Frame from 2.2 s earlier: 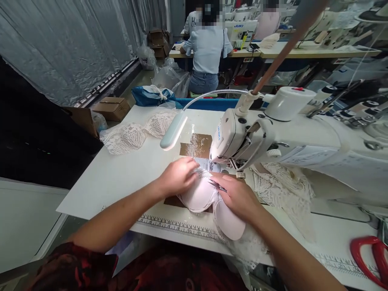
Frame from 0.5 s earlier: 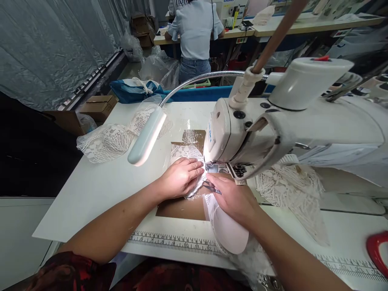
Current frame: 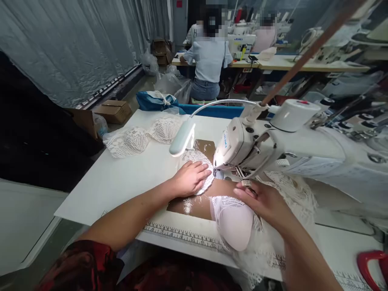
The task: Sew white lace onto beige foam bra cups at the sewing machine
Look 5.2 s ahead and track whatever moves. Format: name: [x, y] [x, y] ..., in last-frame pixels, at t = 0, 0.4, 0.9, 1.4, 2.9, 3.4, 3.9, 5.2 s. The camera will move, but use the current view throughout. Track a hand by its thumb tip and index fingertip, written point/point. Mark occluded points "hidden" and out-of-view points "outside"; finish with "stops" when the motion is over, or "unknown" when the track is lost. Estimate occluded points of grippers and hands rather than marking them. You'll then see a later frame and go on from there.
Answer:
black thread snips: [249, 190] [255, 216] [238, 203] [222, 192] [307, 268] [326, 267] [339, 263] [177, 214]
lace-covered foam bra cup: [197, 171] [183, 190] [113, 142] [126, 142] stops
lace-covered foam bra cup: [235, 224] [234, 233] [155, 131] [166, 128] stops
lace-covered foam bra cup: hidden hidden hidden hidden [303, 204] [254, 280] [209, 264] [140, 263]
lace-covered foam bra cup: hidden hidden hidden hidden [330, 249] [309, 235] [266, 226] [147, 201]
left hand: [205, 180]/[211, 172] [177, 185]/[183, 184] [123, 145]/[127, 143] [138, 170]/[140, 155] [315, 205]/[294, 209] [293, 271]/[282, 253] [223, 241]/[221, 242] [163, 243]/[181, 221]
right hand: [237, 191]/[235, 188] [237, 215]/[238, 215] [167, 152]/[163, 140] [226, 192]/[213, 187] [336, 287]/[310, 266] [348, 278]/[326, 259] [336, 262]/[322, 247] [170, 225]/[164, 216]

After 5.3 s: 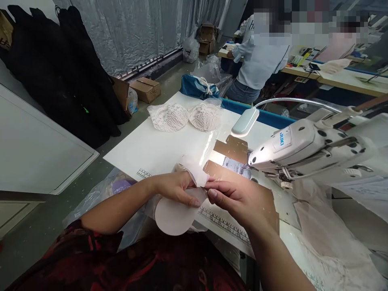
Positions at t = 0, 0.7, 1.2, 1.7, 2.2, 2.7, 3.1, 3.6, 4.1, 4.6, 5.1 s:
black thread snips: [207, 190] [286, 217] stops
lace-covered foam bra cup: [177, 212] [226, 227] [223, 209] [194, 176] [218, 202] [276, 265] [260, 259] [239, 252] [235, 256] [248, 244] [279, 252]
lace-covered foam bra cup: [190, 168] [196, 159] [199, 156] [160, 144] [195, 164] [179, 161] [158, 150] stops
left hand: [203, 205]/[215, 199] [236, 194]/[239, 180] [210, 182]/[212, 165] [160, 148]/[163, 143] [203, 223]/[215, 190] [189, 185]/[191, 171] [172, 176]/[175, 159] [198, 208]/[202, 211] [234, 257]/[243, 201] [256, 215]/[239, 213] [297, 276]/[255, 262]
right hand: [209, 191]/[199, 189] [243, 224]/[235, 196] [234, 203]/[227, 195] [201, 192]/[192, 184] [222, 189]/[210, 180] [300, 262]/[274, 233] unknown

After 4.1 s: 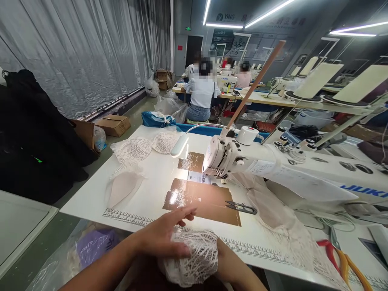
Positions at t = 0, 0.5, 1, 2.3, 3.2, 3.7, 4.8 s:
lace-covered foam bra cup: [193, 257] [202, 241] [224, 237] [193, 229] [194, 207] [195, 199] [183, 228]
left hand: [189, 257]/[197, 206] [204, 214]/[197, 218] [227, 248]/[207, 254] [192, 205]/[177, 218] [177, 213]/[184, 207] [173, 208]/[190, 200] [183, 232]/[183, 227]
right hand: [185, 261]/[181, 247] [211, 245]/[202, 242] [224, 224]/[213, 214] [203, 214]/[204, 222] [212, 203]/[214, 210] [208, 197]/[207, 198] [189, 221]/[191, 228]

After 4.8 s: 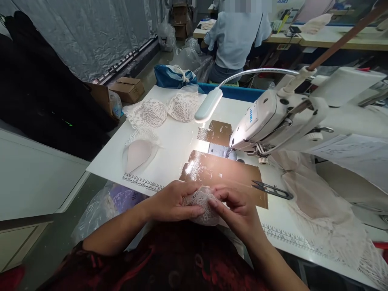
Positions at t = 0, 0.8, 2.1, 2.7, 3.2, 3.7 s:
lace-covered foam bra cup: [203, 206] [208, 211] [212, 159] [213, 155] [212, 151] [211, 149]
left hand: [204, 211]/[203, 204] [208, 194]/[201, 205] [232, 177]/[223, 178] [224, 160]/[228, 159] [222, 158]/[229, 154] [223, 161]/[226, 150]
right hand: [211, 201]/[213, 207] [212, 196]/[211, 201] [236, 174]/[227, 173] [237, 169]/[226, 161] stops

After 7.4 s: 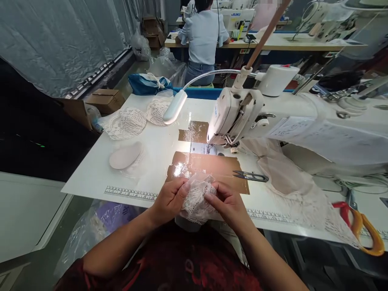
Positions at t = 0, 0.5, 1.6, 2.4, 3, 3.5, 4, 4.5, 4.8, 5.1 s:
lace-covered foam bra cup: [196, 199] [211, 193] [208, 197] [205, 201] [194, 206] [193, 205] [192, 205] [193, 207] stops
left hand: [189, 187]/[192, 189] [179, 184]/[183, 186] [184, 183]/[187, 194] [188, 187]/[193, 191] [187, 219]/[192, 183] [189, 208]/[191, 197] [191, 193]/[190, 196] [192, 192]/[192, 197] [195, 194]/[194, 197] [197, 181]/[192, 188]
right hand: [210, 191]/[206, 196] [224, 185]/[227, 190] [229, 192]/[228, 193] [219, 199]/[223, 205] [197, 207]/[200, 210] [196, 192]/[199, 200] [193, 193]/[195, 194] [194, 191]/[194, 189] [198, 192]/[200, 194] [202, 183]/[203, 185]

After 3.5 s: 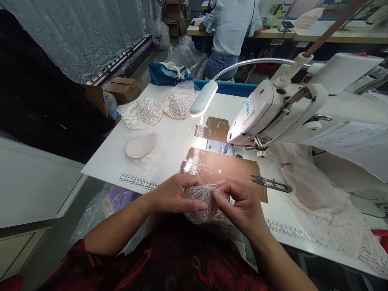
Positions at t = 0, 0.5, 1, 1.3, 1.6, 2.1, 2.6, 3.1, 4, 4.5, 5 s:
lace-covered foam bra cup: [205, 204] [204, 204] [205, 206] [209, 207] [208, 208] [202, 151] [210, 158] [209, 148] [209, 145] [212, 177] [214, 182]
left hand: [207, 208]/[206, 197] [208, 193]/[206, 195] [209, 192]/[208, 197] [213, 195]/[210, 198] [217, 182]/[208, 187] [214, 153]/[210, 159] [229, 166]/[225, 170] [224, 156]/[228, 154] [212, 153]/[219, 151] [214, 167]/[218, 161] [219, 167]/[224, 158]
right hand: [214, 193]/[216, 201] [210, 194]/[212, 195] [211, 191]/[211, 189] [216, 193]/[217, 195] [221, 185]/[221, 186] [247, 171]/[240, 170] [234, 170]/[225, 170] [236, 165]/[224, 155] [236, 165]/[224, 157] [238, 167]/[226, 165] [235, 168]/[225, 161]

